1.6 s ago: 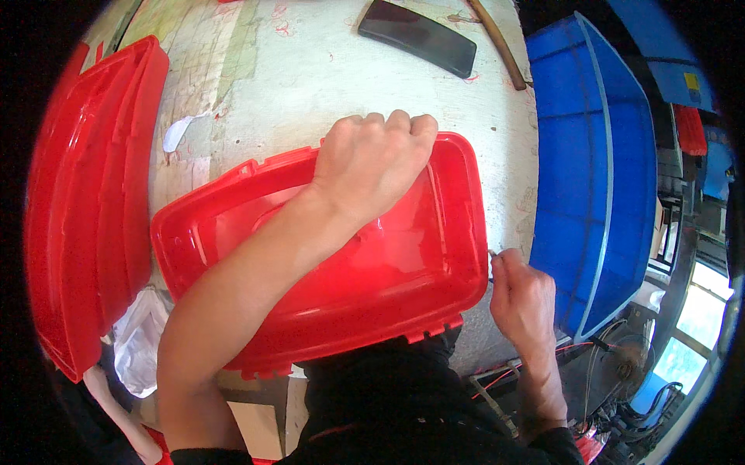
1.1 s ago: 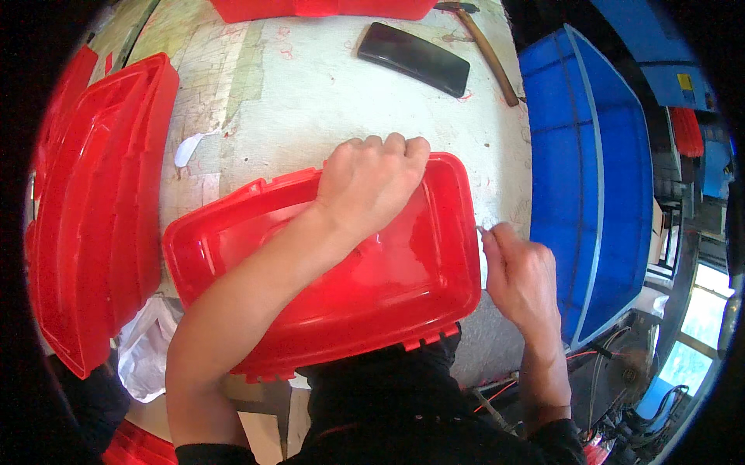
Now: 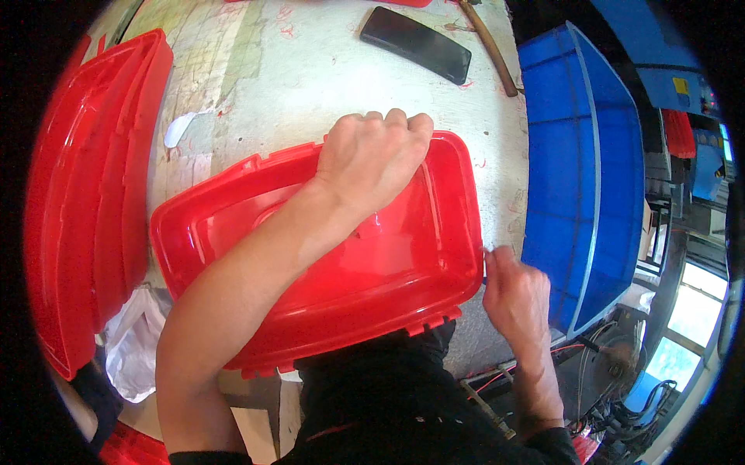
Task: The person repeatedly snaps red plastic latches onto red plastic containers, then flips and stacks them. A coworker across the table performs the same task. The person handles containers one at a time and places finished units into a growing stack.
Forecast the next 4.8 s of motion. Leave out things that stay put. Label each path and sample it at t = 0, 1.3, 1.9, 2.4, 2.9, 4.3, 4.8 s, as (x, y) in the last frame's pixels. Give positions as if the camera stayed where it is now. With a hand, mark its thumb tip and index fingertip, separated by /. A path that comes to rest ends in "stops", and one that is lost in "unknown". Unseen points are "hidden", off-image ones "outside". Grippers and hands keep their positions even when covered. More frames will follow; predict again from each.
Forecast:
red plastic toolbox lid: (320, 253) (365, 300) (362, 265) (360, 258) (357, 257) (327, 264) (331, 255)
yellow-handled trimming knife: (487, 255) (485, 273) (473, 247) (468, 286) (475, 250) (496, 241) (491, 303)
left hand: (415, 142)/(397, 135) (434, 252)/(440, 207) (418, 196)/(389, 176) (418, 183)/(386, 162) (418, 181)/(389, 157) (420, 175)/(401, 153) (415, 166)/(395, 143)
right hand: (489, 261)/(498, 272) (483, 276)/(468, 286) (475, 244)/(461, 264) (469, 289)/(460, 306) (476, 249)/(464, 271) (499, 245)/(504, 255) (492, 305)/(499, 313)

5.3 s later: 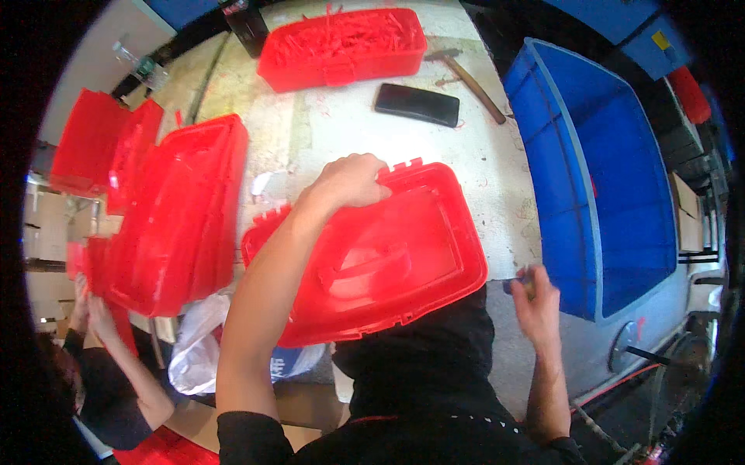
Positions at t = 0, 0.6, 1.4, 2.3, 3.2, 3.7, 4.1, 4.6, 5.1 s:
red plastic toolbox lid: (367, 256) (315, 193) (369, 218) (371, 216) (379, 211) (389, 289) (391, 300) (402, 287) (393, 320)
yellow-handled trimming knife: (520, 274) (524, 206) stops
red plastic carry handle: hidden hidden hidden (228, 340) (491, 272) (468, 214) (479, 303) (485, 298) (468, 333)
left hand: (385, 190)/(383, 170) (238, 229)/(204, 183) (459, 309)/(466, 277) (235, 344)/(229, 344) (392, 123)/(383, 126) (320, 244)/(341, 241) (323, 286)/(345, 265) (349, 299)/(375, 276) (435, 237)/(440, 230)
right hand: (515, 281)/(522, 271) (483, 254)/(484, 220) (506, 184)/(492, 171) (460, 296)/(453, 292) (488, 267)/(477, 272) (469, 219)/(464, 220) (481, 305)/(469, 304) (483, 305)/(474, 313) (467, 357)/(459, 355)

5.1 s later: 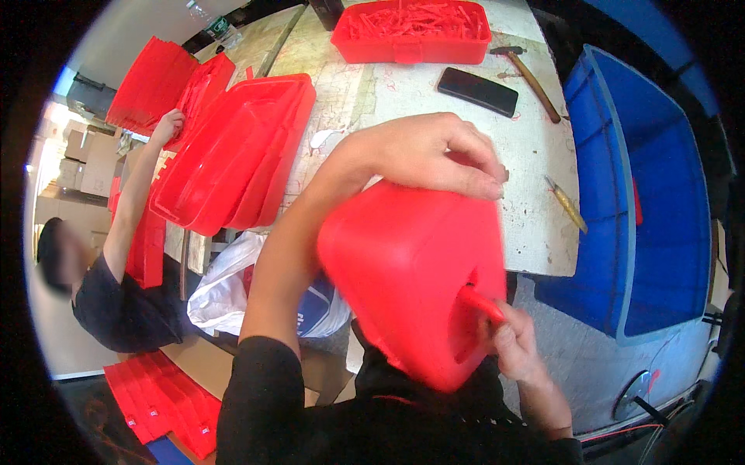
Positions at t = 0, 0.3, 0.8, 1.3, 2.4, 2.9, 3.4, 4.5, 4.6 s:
red plastic toolbox lid: (417, 279) (389, 291) (380, 326) (386, 323) (387, 255) stops
yellow-handled trimming knife: (567, 206) (567, 206) (567, 206) (567, 206) (515, 249) (454, 261) (455, 297) (451, 314) (453, 313)
red plastic carry handle: (487, 308) (447, 328) (444, 350) (438, 341) (421, 267) (435, 258) stops
left hand: (470, 194)/(477, 194) (448, 200)/(450, 216) (396, 237)/(412, 219) (369, 229)/(390, 214) (336, 225)/(356, 212) (359, 221)/(381, 215) (356, 227)/(380, 220) (350, 238)/(369, 219) (349, 238)/(366, 217)
right hand: (480, 331)/(473, 332) (439, 351)/(451, 338) (434, 370)/(444, 357) (425, 359)/(439, 333) (514, 257)/(507, 260) (458, 260)/(460, 272) (458, 296)/(464, 303) (454, 310)/(462, 317) (452, 307)/(462, 311)

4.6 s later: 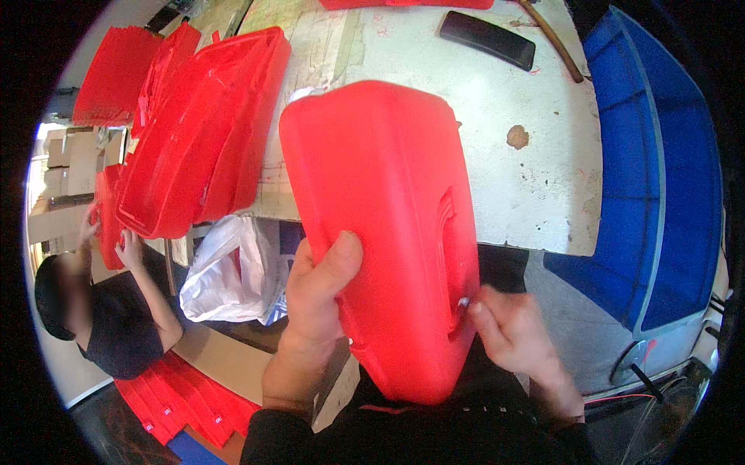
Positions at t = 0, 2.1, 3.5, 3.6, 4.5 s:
yellow-handled trimming knife: (467, 303) (546, 146) stops
red plastic toolbox lid: hidden (195, 132) (399, 187) (401, 187) (405, 189)
deep red plastic toolbox base: (198, 131) (144, 106) (183, 106) stops
thin red plastic strip: hidden hidden outside outside (517, 120)
left hand: (339, 240)/(360, 201) (169, 127)/(159, 148) (387, 126)/(379, 121) (387, 129)/(378, 127) (481, 141)/(479, 140)

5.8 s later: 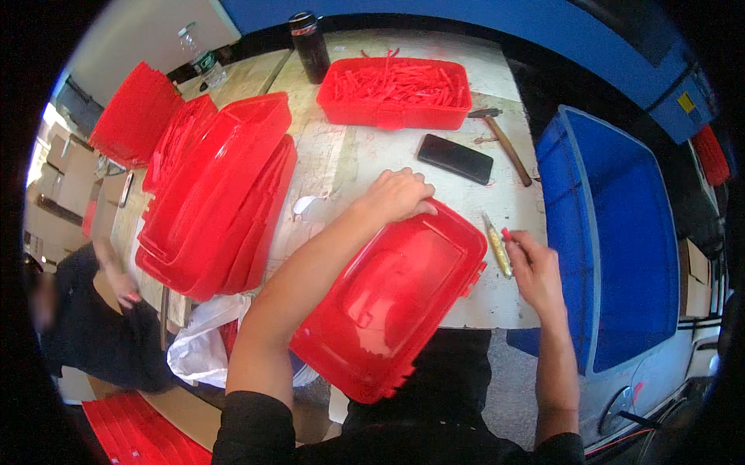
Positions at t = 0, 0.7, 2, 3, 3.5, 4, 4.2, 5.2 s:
red plastic toolbox lid: (390, 299) (405, 312) (412, 306) (424, 304) (425, 304) (424, 298) stops
thin red plastic strip: (428, 202) (419, 222) (421, 223) (424, 218) (423, 214) (422, 210) (423, 215) (419, 216)
thin red plastic strip: (506, 235) (491, 228) (491, 237) (494, 221) (485, 196) (491, 218) (494, 217) (489, 227)
left hand: (428, 215)/(419, 198) (410, 233)/(402, 220) (411, 227)/(400, 216) (412, 220)/(406, 214) (413, 216)/(408, 211) (413, 212)/(405, 206) (411, 217)/(403, 207) (408, 216)/(400, 207)
right hand: (508, 245)/(508, 241) (440, 229)/(442, 231) (425, 222)/(440, 227) (434, 218)/(442, 224) (431, 210)/(437, 212) (438, 210)/(444, 215) (435, 218)/(444, 221) (427, 220)/(437, 228)

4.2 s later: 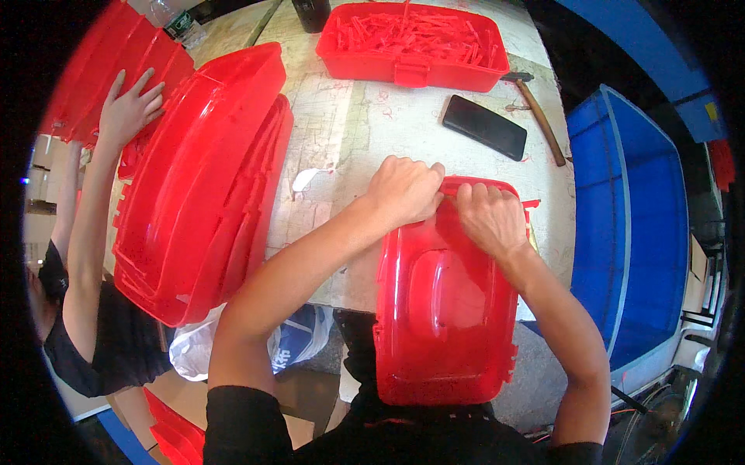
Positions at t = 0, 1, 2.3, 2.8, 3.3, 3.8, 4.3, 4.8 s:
red plastic toolbox lid: (448, 293) (450, 288) (449, 288) (446, 287) (456, 284) (453, 289) (444, 287) (448, 278)
thin red plastic strip: (449, 193) (444, 194) (445, 187) (447, 186) (445, 182) (462, 185) (460, 201) (434, 36)
left hand: (436, 195)/(426, 182) (432, 193)/(422, 183) (433, 188)/(429, 176) (429, 187)/(431, 170) (434, 183)/(434, 167) (440, 188)/(443, 176) (440, 189)/(455, 167) (444, 204)/(472, 177)
right hand: (463, 198)/(473, 202) (454, 200)/(465, 208) (461, 195)/(466, 198) (462, 191)/(463, 195) (460, 185)/(460, 188) (475, 196)/(478, 196) (477, 213)/(479, 213) (443, 51)/(433, 42)

